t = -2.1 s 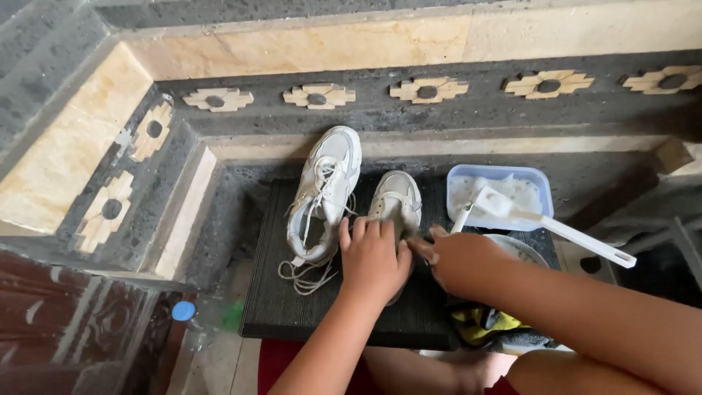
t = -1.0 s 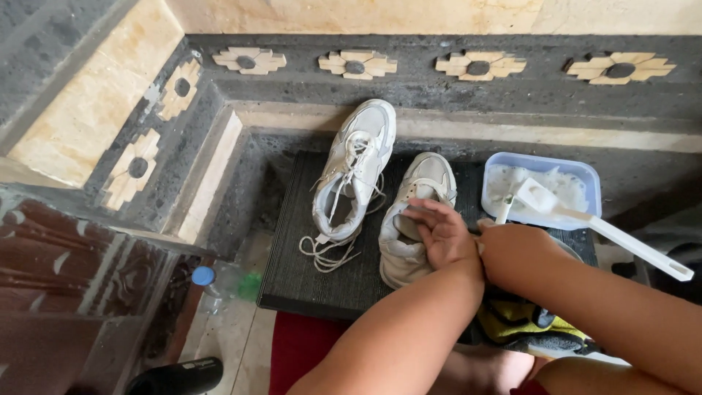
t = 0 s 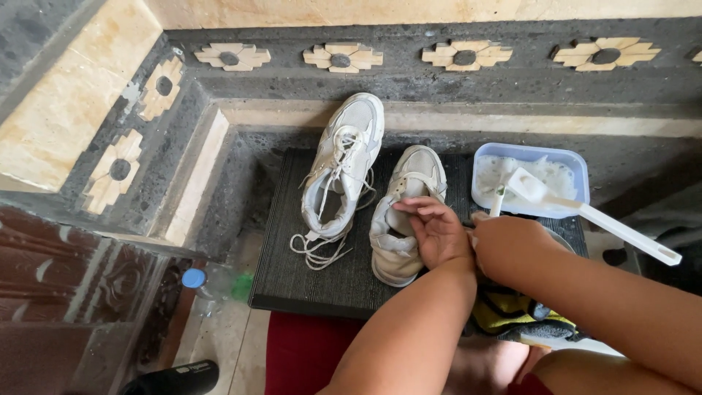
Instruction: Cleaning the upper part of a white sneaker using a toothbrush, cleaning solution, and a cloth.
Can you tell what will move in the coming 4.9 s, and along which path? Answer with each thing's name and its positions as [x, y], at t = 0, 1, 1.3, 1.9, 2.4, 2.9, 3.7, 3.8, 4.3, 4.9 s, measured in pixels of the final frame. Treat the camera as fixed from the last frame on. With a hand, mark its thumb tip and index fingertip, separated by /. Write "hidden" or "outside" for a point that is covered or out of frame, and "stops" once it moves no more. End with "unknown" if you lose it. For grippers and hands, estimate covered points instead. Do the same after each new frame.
white sneaker without laces: [406, 215] [405, 188] [410, 189] [414, 194] [412, 205] [409, 212] [403, 205] [401, 204] [411, 209] [399, 211]
dark grey cloth: hidden [435, 192] [425, 127] [498, 145] [493, 249] [483, 265] stops
left hand: [412, 218]/[396, 207] [456, 235]/[418, 211] [448, 234]/[416, 210] [445, 240]/[420, 223] [417, 256]/[400, 247] [426, 272]/[360, 224] [388, 224]/[336, 203] [385, 227]/[344, 205] [386, 250]/[400, 240] [361, 244]/[396, 251]
right hand: [477, 246]/[481, 240] [421, 194]/[405, 185] [434, 150]/[424, 141] [500, 172]/[484, 149] [476, 237]/[472, 192] [507, 273]/[499, 255] [491, 286]/[472, 255] [481, 282]/[468, 258] [481, 254]/[483, 255] [480, 268]/[478, 244]

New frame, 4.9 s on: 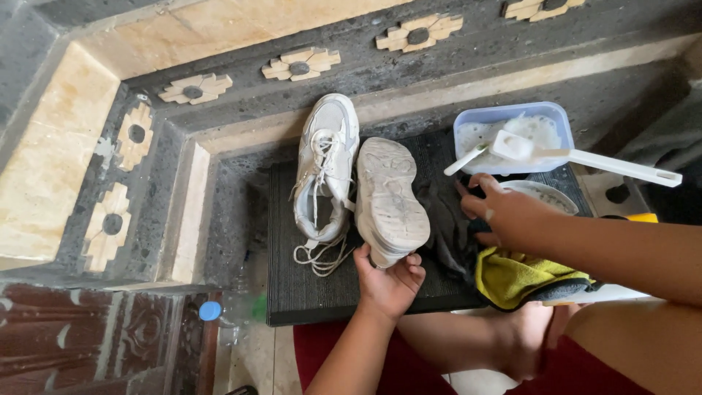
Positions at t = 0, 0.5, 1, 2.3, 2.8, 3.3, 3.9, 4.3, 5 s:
white sneaker without laces: [388, 200] [408, 205] [396, 206] [408, 204] [392, 200] [398, 219] [398, 217] [408, 212] [400, 210]
pink shoe brush with black bristles: [472, 206] [453, 216] [427, 228] [403, 270] [434, 272] [422, 194] [416, 172] [426, 225] [410, 239]
left hand: [360, 241]/[395, 240] [394, 248]/[413, 228] [375, 239]/[412, 239] [380, 241]/[421, 232] [405, 260]/[395, 249] [394, 274]/[373, 251] [411, 276]/[357, 250] [401, 271]/[373, 246] [411, 292]/[373, 262]
right hand: [480, 237]/[473, 214] [466, 246]/[472, 215] [432, 250]/[419, 201] [422, 262]/[389, 255] [448, 253]/[420, 258] [454, 204]/[422, 169] [431, 186]/[418, 157] [429, 233]/[412, 229] [420, 237]/[395, 220]

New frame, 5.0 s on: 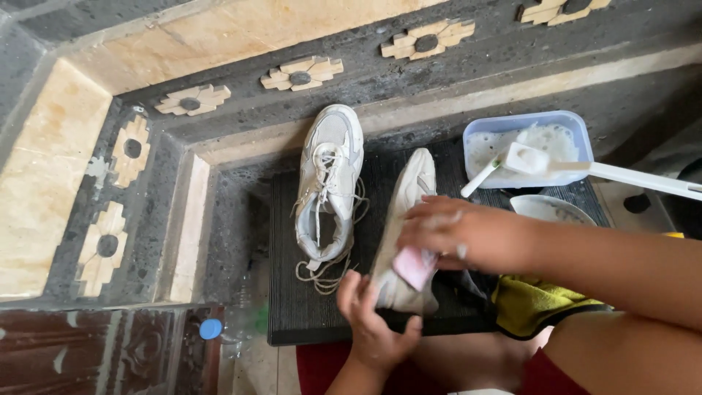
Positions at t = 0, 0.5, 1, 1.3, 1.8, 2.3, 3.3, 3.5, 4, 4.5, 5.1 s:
white sneaker without laces: [406, 230] [403, 240] [395, 240] [399, 242] [383, 222] [394, 224] [409, 209] [404, 217] [397, 215] [405, 211] [399, 215]
pink shoe brush with black bristles: [417, 263] [395, 224] [422, 151] [390, 229] [451, 231] [484, 241] [397, 246] [407, 195] [412, 153] [375, 204] [478, 280]
left hand: [418, 318]/[377, 287] [383, 294]/[365, 267] [391, 293]/[376, 265] [406, 289]/[367, 243] [364, 250]/[367, 253] [379, 247]/[371, 232] [426, 268]/[368, 238] [424, 270]/[367, 237] [422, 268]/[362, 237] [423, 271]/[366, 241] [415, 257]/[353, 238]
right hand: [428, 263]/[401, 246] [447, 222]/[382, 220] [425, 163]/[417, 129] [396, 240]/[383, 208] [448, 216]/[430, 194] [491, 221]/[465, 215] [429, 242]/[390, 243] [453, 206]/[393, 189] [446, 169]/[394, 146] [391, 214]/[355, 202] [490, 302]/[450, 274]

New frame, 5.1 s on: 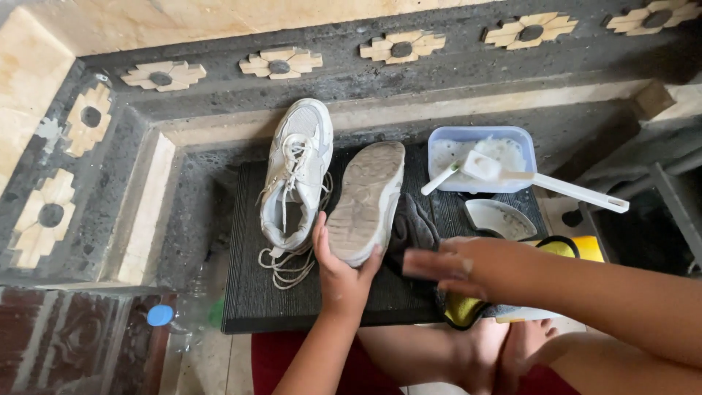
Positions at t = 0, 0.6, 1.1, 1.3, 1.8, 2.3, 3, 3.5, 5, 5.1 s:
white sneaker without laces: [365, 202] [379, 203] [380, 204] [390, 203] [399, 200] [369, 118] stops
pink shoe brush with black bristles: [433, 267] [455, 220] stops
long-handled white brush: [543, 181] [543, 181] [543, 181] [543, 181] [543, 181] [543, 181] [543, 181] [543, 181] [547, 169] [544, 161]
left hand: [377, 246]/[319, 224] [333, 244]/[368, 248] [346, 230]/[368, 247] [354, 226]/[364, 248] [350, 273]/[351, 248] [370, 196]/[356, 175] [385, 194]/[351, 170] [393, 211]/[354, 192] [450, 227]/[420, 191] [451, 229]/[420, 193]
right hand: [442, 289]/[408, 262] [477, 248]/[473, 220] [476, 258]/[464, 238] [471, 257]/[457, 249] [474, 266]/[457, 262] [481, 271]/[464, 266] [480, 269]/[463, 268] [479, 231]/[469, 221] [477, 170]/[474, 170] [476, 171]/[474, 170]

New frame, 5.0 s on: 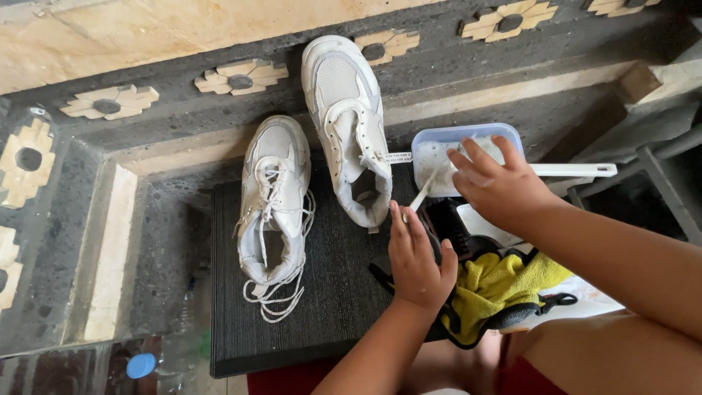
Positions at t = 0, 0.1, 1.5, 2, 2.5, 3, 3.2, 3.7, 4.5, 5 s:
dark grey cloth: [430, 247] [430, 247] [430, 247] [429, 264] [426, 261] [421, 259] [420, 255] [464, 209] [412, 231] [405, 227]
white and green toothbrush: [422, 194] [423, 193] [465, 196] [488, 174] [492, 181] [481, 188] [489, 180] [497, 177] [467, 210] [467, 210]
left hand: [444, 241]/[408, 206] [445, 242]/[409, 208] [394, 290]/[382, 252] [410, 269]/[405, 242] [407, 268]/[403, 244] [432, 279]/[402, 257] [425, 258]/[409, 253] [467, 236]/[431, 186] [443, 255]/[418, 231] [434, 247]/[412, 210]
right hand: [467, 177]/[463, 177] [465, 178]/[464, 177] [459, 196]/[460, 193] [502, 210]/[494, 182] [504, 199]/[498, 170] [522, 218]/[511, 208] [514, 213]/[512, 204] [529, 212]/[517, 197] [496, 235]/[478, 207] [504, 239]/[485, 211]

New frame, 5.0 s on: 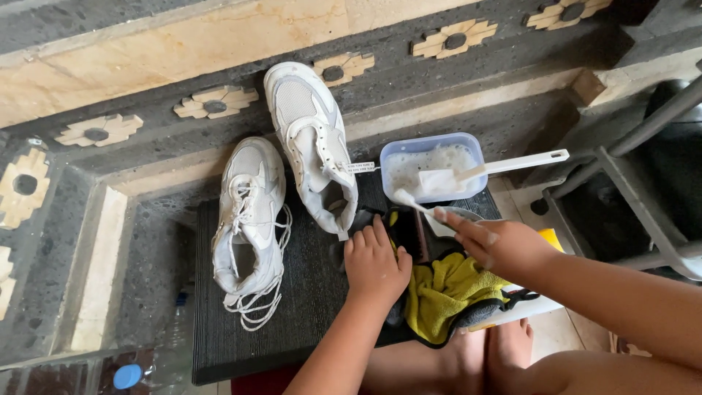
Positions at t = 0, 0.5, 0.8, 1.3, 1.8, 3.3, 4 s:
white sneaker without laces: [311, 148] [311, 148] [311, 148] [311, 148] [311, 148] [315, 184] [336, 191]
dark grey cloth: [373, 233] [375, 236] [376, 243] [377, 241] [375, 273] stops
white and green toothbrush: [430, 214] [439, 206] [436, 207] [454, 211] [407, 112] [380, 221] [347, 207]
left hand: [400, 251]/[379, 216] [397, 250]/[394, 224] [392, 251]/[390, 250] [392, 249]/[385, 252] [348, 220]/[331, 205] [312, 234]/[298, 197] [256, 248]/[272, 196]
right hand: [463, 240]/[445, 214] [467, 231]/[448, 207] [471, 242]/[461, 228] [482, 230]/[464, 221] [423, 153]/[403, 125] [424, 253]/[394, 216] [399, 247]/[359, 206]

